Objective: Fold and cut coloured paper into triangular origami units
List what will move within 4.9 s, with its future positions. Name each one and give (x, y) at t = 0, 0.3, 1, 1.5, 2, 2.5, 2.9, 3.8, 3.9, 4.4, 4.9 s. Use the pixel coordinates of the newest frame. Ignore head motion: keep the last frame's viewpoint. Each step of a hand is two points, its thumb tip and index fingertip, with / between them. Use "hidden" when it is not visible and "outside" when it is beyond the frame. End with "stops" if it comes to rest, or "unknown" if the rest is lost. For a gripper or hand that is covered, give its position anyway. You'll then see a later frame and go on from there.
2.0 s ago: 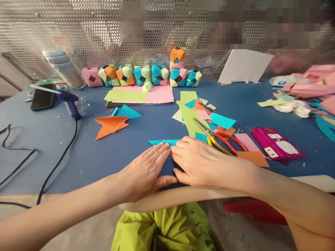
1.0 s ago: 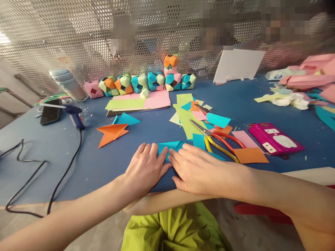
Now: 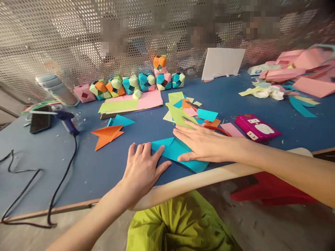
blue paper with folded triangular point: (175, 151) (167, 151) (166, 149) (167, 149) (169, 150) (172, 152) (179, 149) (160, 129) (153, 125) (152, 129) (141, 129)
scissors with red and yellow handles: (212, 128) (212, 128) (212, 128) (212, 128) (212, 128) (212, 128) (212, 128) (212, 128) (212, 128) (205, 133) (199, 135)
left hand: (168, 161)/(163, 146) (155, 154)/(155, 149) (152, 155)/(157, 149) (152, 155)/(156, 149) (169, 161)/(164, 146) (159, 143)/(156, 143) (164, 140)/(158, 143) (149, 132)/(148, 133) (145, 133)/(146, 129) (150, 135)/(151, 129) (142, 128)/(141, 126)
right hand: (178, 163)/(171, 135) (169, 168)/(160, 147) (171, 155)/(161, 146) (175, 154)/(165, 152) (174, 157)/(167, 153) (173, 153)/(168, 154) (170, 131)/(167, 130) (186, 111)/(181, 114) (204, 120)/(200, 122) (214, 138)/(208, 130) (193, 138)/(186, 123)

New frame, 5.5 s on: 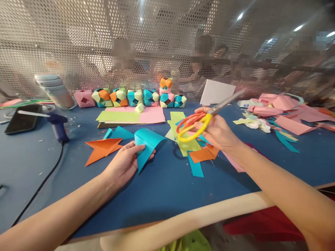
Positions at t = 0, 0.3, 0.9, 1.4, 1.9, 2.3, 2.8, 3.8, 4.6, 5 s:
blue paper with folded triangular point: (147, 144) (145, 146) (148, 150) (148, 150) (148, 150) (149, 150) (150, 151) (153, 154) (154, 164) (141, 154)
scissors with red and yellow handles: (203, 120) (205, 164) (196, 171) (189, 171) (188, 171) (188, 173) (186, 175) (183, 174) (183, 173) (191, 166)
left hand: (146, 146)/(146, 142) (145, 146)/(143, 143) (148, 149)/(147, 147) (148, 149)/(147, 147) (148, 149)/(146, 148) (149, 150)/(148, 147) (150, 151)/(149, 148) (149, 149)/(152, 151) (152, 151)/(157, 154) (142, 144)/(140, 143)
right hand: (194, 124)/(195, 115) (197, 168)/(188, 155) (182, 169)/(177, 169) (176, 170)/(175, 167) (176, 172)/(174, 167) (176, 177)/(175, 169) (173, 177)/(171, 168) (171, 176)/(170, 168) (171, 174)/(169, 166) (180, 169)/(177, 156)

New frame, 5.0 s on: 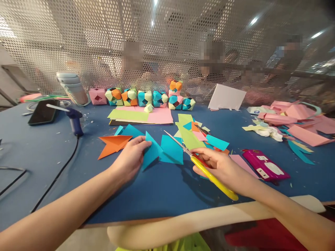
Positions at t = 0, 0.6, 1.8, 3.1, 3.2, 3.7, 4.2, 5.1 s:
blue paper with folded triangular point: (151, 151) (131, 143) stops
blue rectangular paper piece: (172, 150) (172, 150) (178, 140) (177, 138) (176, 137) (184, 144) (193, 158) (186, 164)
scissors with red and yellow handles: (202, 166) (207, 165) (227, 164) stops
left hand: (153, 142)/(151, 141) (156, 142)/(157, 136) (172, 140)/(169, 137) (161, 138)/(160, 138) (160, 138)/(159, 137) (166, 143)/(166, 143) (172, 147)/(173, 149) (166, 143)/(170, 146)
right hand: (190, 168)/(186, 156) (201, 166)/(195, 153) (181, 141)/(177, 127) (194, 129)/(188, 130) (195, 129)/(189, 131) (190, 138)/(187, 133) (189, 143)/(189, 141) (189, 157)/(181, 160)

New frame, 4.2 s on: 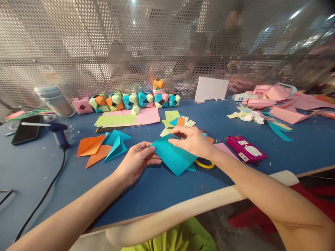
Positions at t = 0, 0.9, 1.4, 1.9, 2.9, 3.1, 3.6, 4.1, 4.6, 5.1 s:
blue rectangular paper piece: (175, 154) (168, 161) (164, 163) (174, 160) (170, 171) stops
left hand: (155, 147)/(156, 148) (149, 143)/(153, 146) (147, 149)/(150, 147) (153, 152)/(154, 155) (148, 158)/(150, 159) (148, 158)/(151, 159) (148, 158)/(151, 159) (149, 157)/(151, 159) (152, 157)/(151, 160) (152, 158)/(151, 160)
right hand: (169, 141)/(170, 138) (171, 154)/(163, 157) (167, 155)/(159, 159) (164, 150)/(160, 146) (168, 167)/(160, 171) (168, 168)/(162, 171) (167, 169)/(163, 171) stops

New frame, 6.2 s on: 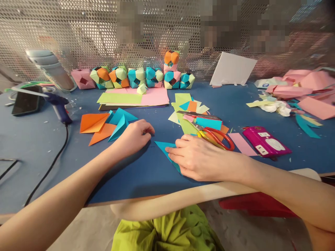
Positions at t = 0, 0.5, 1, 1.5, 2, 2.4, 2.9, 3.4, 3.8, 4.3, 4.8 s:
blue rectangular paper piece: (172, 153) (178, 151) (177, 153) (174, 154) (174, 153) (173, 153) (173, 152) (174, 153) (172, 157) (180, 155) (172, 153)
left hand: (149, 136)/(156, 137) (175, 167)/(173, 156) (175, 167)/(171, 155) (171, 165)/(163, 154) (168, 161)/(160, 156) (164, 158)/(161, 150) (165, 158)/(162, 150) (168, 152)/(160, 151) (167, 153)/(161, 149) (168, 152)/(162, 148) (169, 153)/(161, 141)
right hand: (177, 163)/(174, 160) (185, 165)/(170, 156) (187, 166)/(172, 156) (182, 163)/(171, 155) (181, 163)/(170, 156) (181, 163)/(170, 156) (181, 163)/(170, 157) (184, 164)/(173, 158) (171, 151)/(168, 148) (200, 148)/(193, 146) (175, 162)/(173, 145)

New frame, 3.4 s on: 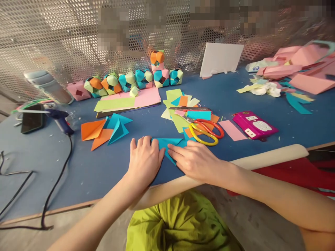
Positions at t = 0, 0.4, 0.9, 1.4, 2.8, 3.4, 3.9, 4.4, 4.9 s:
blue rectangular paper piece: (167, 148) (167, 151) (173, 149) (166, 147) (167, 121) (163, 122) (170, 126) stops
scissors with red and yellow handles: (199, 130) (199, 130) (199, 130) (199, 130) (199, 128) (237, 152) (223, 151) (221, 151) (218, 151)
left hand: (162, 148)/(155, 148) (161, 148)/(156, 146) (162, 147)/(157, 144) (163, 148)/(156, 139) (167, 129)/(162, 128) (164, 125)/(164, 123) (170, 131)/(172, 126) (171, 132)/(173, 127) (172, 133)/(173, 128)
right hand: (177, 156)/(168, 152) (164, 146)/(163, 144) (190, 139)/(184, 139) (169, 155)/(166, 140) (207, 132)/(206, 127) (226, 154)/(208, 140) (214, 153)/(203, 149) unknown

